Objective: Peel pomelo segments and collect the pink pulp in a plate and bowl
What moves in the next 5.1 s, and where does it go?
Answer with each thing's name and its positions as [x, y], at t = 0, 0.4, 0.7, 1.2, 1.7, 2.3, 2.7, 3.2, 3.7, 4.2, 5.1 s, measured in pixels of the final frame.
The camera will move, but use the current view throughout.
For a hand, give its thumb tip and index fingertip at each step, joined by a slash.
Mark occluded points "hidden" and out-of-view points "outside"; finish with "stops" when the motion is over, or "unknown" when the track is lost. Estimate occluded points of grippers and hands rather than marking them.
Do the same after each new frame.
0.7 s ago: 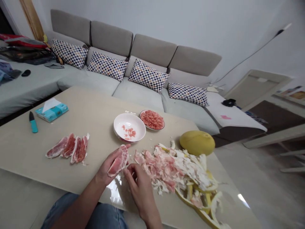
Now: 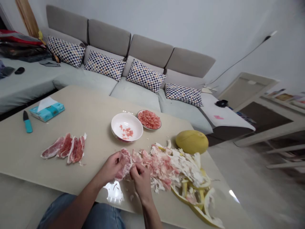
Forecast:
pink pomelo segment with white membrane: [124, 163] [122, 164] [124, 165] [124, 166] [124, 165] [127, 167] [127, 168] [123, 165] [128, 169] [129, 173] [123, 160]
left hand: [129, 158]/[129, 161] [125, 156]/[126, 159] [129, 159]/[128, 160] [130, 161]/[129, 162] [125, 159]/[127, 158] [130, 164]/[130, 165] [129, 166]/[130, 166] [121, 161]/[126, 157] [129, 168]/[133, 164] [130, 173]/[136, 166] [124, 157]/[125, 150]
right hand: [133, 166]/[133, 176] [165, 166]/[164, 165] [152, 165]/[148, 159] [134, 165]/[131, 166] [163, 164]/[162, 159] [134, 169]/[130, 171] [131, 168]/[130, 171] [158, 165]/[155, 163] [132, 172]/[128, 170] [140, 170]/[136, 173] [142, 168]/[140, 167]

